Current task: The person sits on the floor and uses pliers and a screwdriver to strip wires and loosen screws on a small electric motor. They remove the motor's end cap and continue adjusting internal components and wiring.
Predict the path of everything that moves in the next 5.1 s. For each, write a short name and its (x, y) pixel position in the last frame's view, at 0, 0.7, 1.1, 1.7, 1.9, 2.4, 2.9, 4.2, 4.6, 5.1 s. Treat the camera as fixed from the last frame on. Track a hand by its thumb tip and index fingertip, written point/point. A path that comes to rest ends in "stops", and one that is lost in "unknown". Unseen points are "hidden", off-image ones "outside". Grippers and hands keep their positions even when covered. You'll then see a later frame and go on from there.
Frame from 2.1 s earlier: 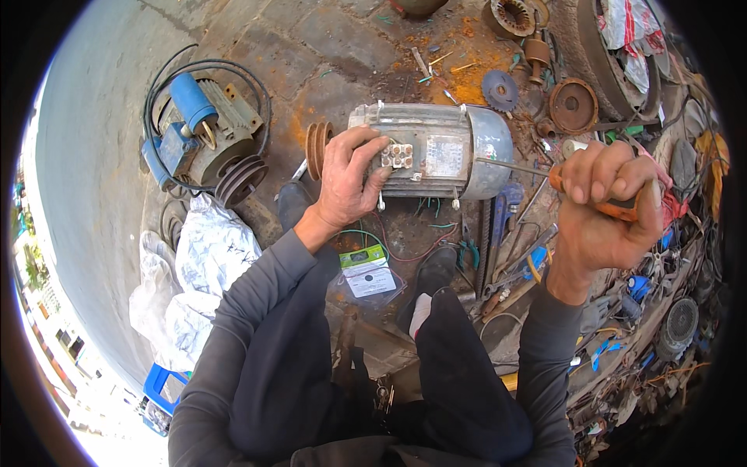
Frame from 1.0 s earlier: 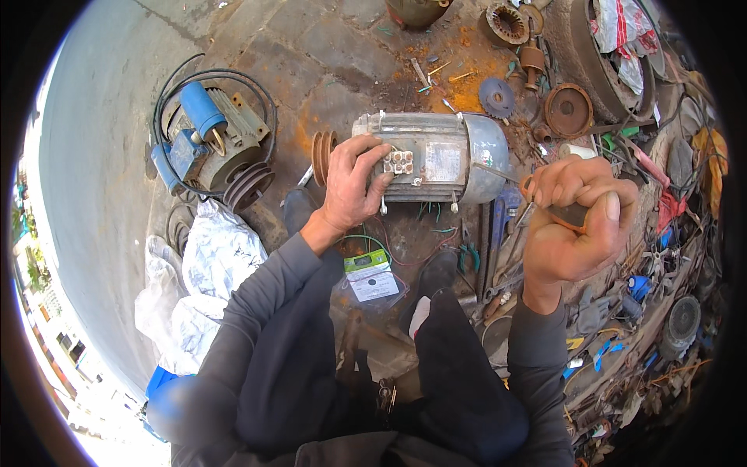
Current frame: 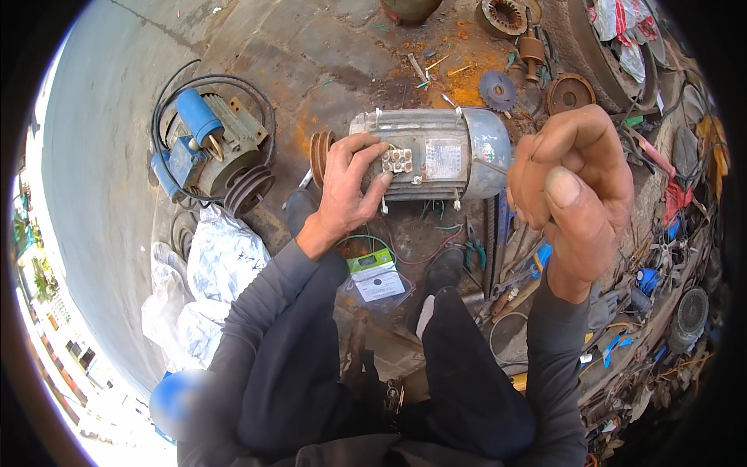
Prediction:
orange and black screwdriver: (504, 170) (534, 162) (532, 160) (535, 160) (542, 161) (543, 159) (538, 160) (535, 169) (541, 160) (545, 162)
left hand: (385, 178)/(382, 146) (463, 151)/(479, 142) (452, 143)/(474, 146) (465, 152)/(478, 153) (461, 155)/(478, 150) (461, 148)/(479, 149) (455, 143)/(478, 150) (468, 163)/(480, 153) (460, 164)/(471, 155) (470, 170)/(480, 161)
right hand: (559, 166)/(541, 140) (566, 167)/(565, 140) (567, 166)/(562, 135) (568, 161)/(566, 130) (578, 158)/(569, 121) (576, 154)/(570, 130) (578, 170)/(571, 130) (596, 180)/(578, 154) (576, 143)/(577, 110) (587, 171)/(590, 142)

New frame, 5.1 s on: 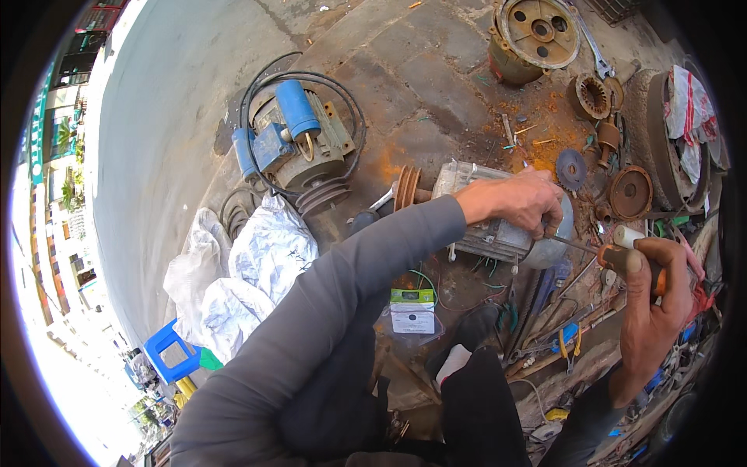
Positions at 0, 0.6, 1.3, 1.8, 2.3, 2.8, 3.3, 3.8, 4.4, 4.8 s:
grey ribbed electric motor with rusty pulley: (488, 224) (488, 224) (488, 224) (488, 224) (488, 224) (489, 212) (476, 225) (481, 219) (487, 213) (477, 198)
orange and black screwdriver: (606, 255) (601, 254) (604, 273) (615, 288) (531, 307) (494, 310) (480, 297) (480, 288) (482, 294) (488, 289)
blue-grey motor fan cover: (553, 233) (553, 233) (553, 233) (553, 233) (553, 233) (554, 227) (537, 205) (535, 205) (542, 191) (542, 178)
left hand: (536, 241)/(546, 234) (539, 241)/(549, 232) (536, 239)/(544, 231) (446, 126)/(446, 119) (430, 144)/(427, 137) (411, 156)/(426, 170) (387, 217)/(402, 222) (481, 276)/(499, 230) (470, 222)/(475, 181) (460, 198)/(459, 179)
right hand: (635, 270)/(644, 247) (647, 242)/(634, 235) (631, 309)/(640, 286) (656, 301)/(661, 283) (565, 270)/(560, 273) (526, 263)/(514, 270) (534, 253)/(497, 251) (543, 250)/(504, 237) (529, 235)/(496, 238) (523, 223)/(492, 235)

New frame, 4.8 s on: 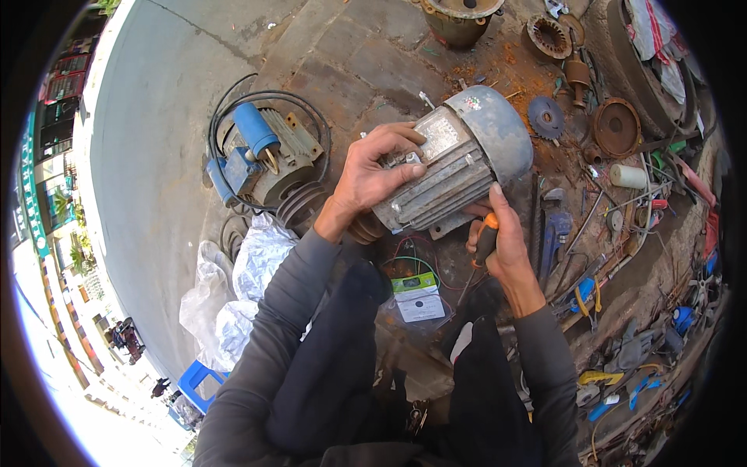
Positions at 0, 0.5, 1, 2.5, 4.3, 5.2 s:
grey ribbed electric motor with rusty pulley: (430, 169) (435, 159) (438, 157) (441, 156) (437, 168) (449, 173)
orange and black screwdriver: (479, 260) (566, 233) (563, 243) (546, 254) (563, 236) (554, 242)
blue-grey motor fan cover: (494, 130) (489, 119) (490, 116) (492, 115) (479, 113) (488, 120)
left hand: (423, 174)/(418, 155) (407, 135)/(410, 110) (404, 130)/(410, 111) (403, 127)/(409, 110) (409, 151)/(411, 123) (418, 157)/(420, 130)
right hand: (498, 184)/(472, 204) (618, 204)/(607, 192) (588, 242)/(583, 243) (561, 273)/(549, 262) (599, 253)/(586, 241) (580, 260)/(572, 248)

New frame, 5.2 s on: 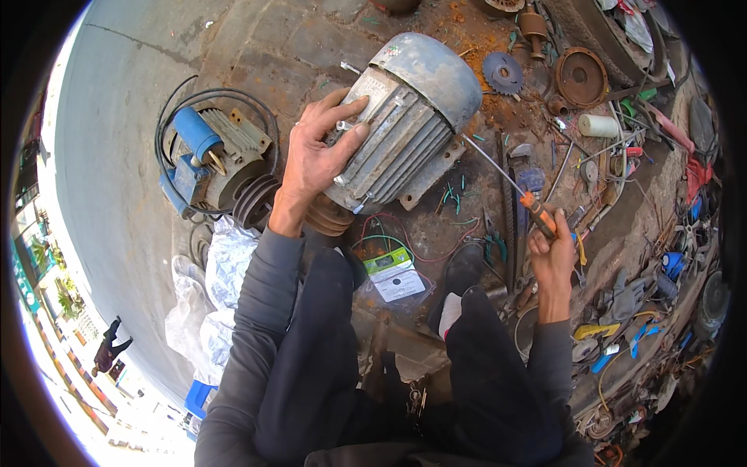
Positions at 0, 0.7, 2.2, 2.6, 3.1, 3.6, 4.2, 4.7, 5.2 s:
grey ribbed electric motor with rusty pulley: (388, 142) hidden (389, 140) (379, 143) (385, 141) (383, 138) (385, 138) (386, 139) (403, 148)
orange and black screwdriver: (528, 200) (528, 196) (515, 203) (488, 202) (483, 210) (485, 203) (483, 200) (491, 197) (516, 213)
blue-grey motor fan cover: (432, 77) hidden (442, 72) (438, 72) (435, 78) (435, 76) (434, 77) (435, 76) (451, 92)
right hand: (557, 216)/(547, 204) (558, 215)/(548, 203) (522, 135)/(513, 146) (481, 126)/(474, 138) (469, 134)/(465, 140) (467, 134)/(462, 140) (467, 132)/(462, 135) (474, 133)/(471, 138) (509, 146)/(505, 149)

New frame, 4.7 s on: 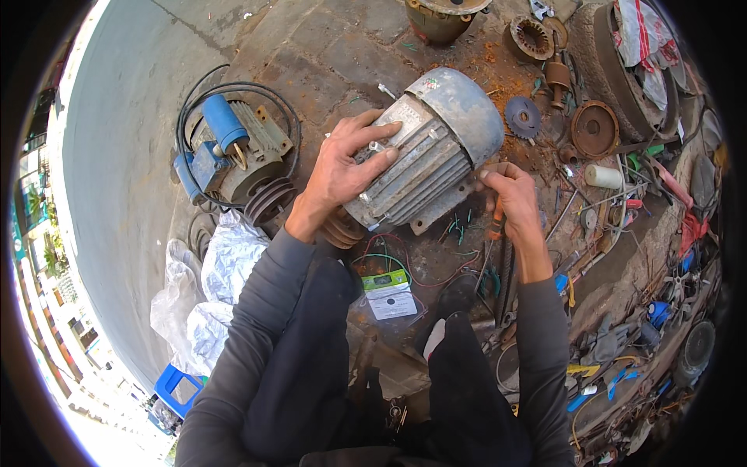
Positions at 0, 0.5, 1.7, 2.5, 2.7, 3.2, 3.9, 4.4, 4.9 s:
grey ribbed electric motor with rusty pulley: (407, 165) (422, 176) (430, 199) (430, 199) (430, 199) (429, 199) stops
orange and black screwdriver: (495, 232) (515, 251) (500, 240) (582, 176) (560, 185) (546, 217) (481, 253) (477, 248) (470, 251)
blue-grey motor fan cover: (461, 112) (473, 130) (484, 163) (540, 140) (527, 107) (488, 90) stops
left hand: (392, 156)/(395, 125) (418, 189)/(425, 155) (415, 186)/(413, 195) (361, 146)/(356, 144) (378, 164)/(379, 164) (345, 192)/(354, 196) (336, 216)/(346, 214) (341, 222)/(342, 213) (337, 211)/(347, 213)
right hand: (488, 171)/(484, 175) (518, 188)/(514, 189) (475, 224)/(483, 198) (549, 156)/(572, 146) (544, 117)/(554, 121) (542, 154)/(536, 161) (503, 223)/(499, 220) (496, 223)/(495, 221) (504, 244)/(505, 240)

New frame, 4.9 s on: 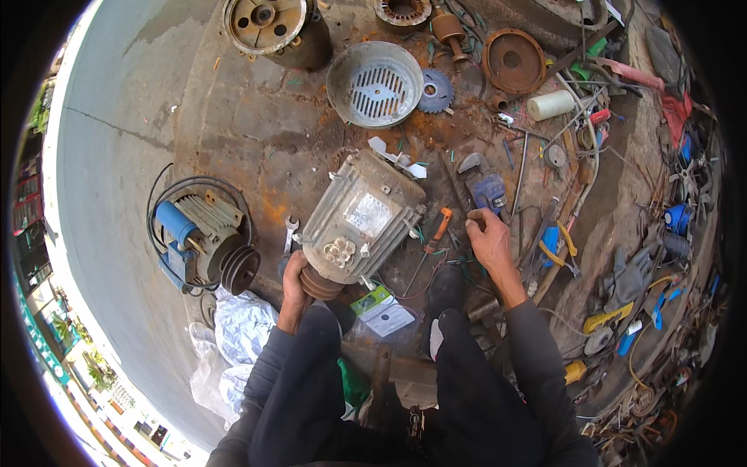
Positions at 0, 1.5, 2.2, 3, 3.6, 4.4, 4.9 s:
long ribbed steel pry bar: (463, 210) (444, 240) (484, 269) (463, 265) (451, 321) (452, 292) (489, 307)
left hand: (301, 255)/(312, 252) (306, 254)/(317, 249) (307, 250)/(320, 242) (312, 263)/(313, 253) (306, 255)/(316, 251) (311, 243)/(326, 240) (309, 239)/(325, 236)
right hand: (470, 223)/(472, 218) (504, 283)/(505, 259) (501, 272)/(493, 240) (506, 267)/(493, 237) (478, 274)/(475, 243) (499, 272)/(492, 241) (480, 279)/(475, 247)

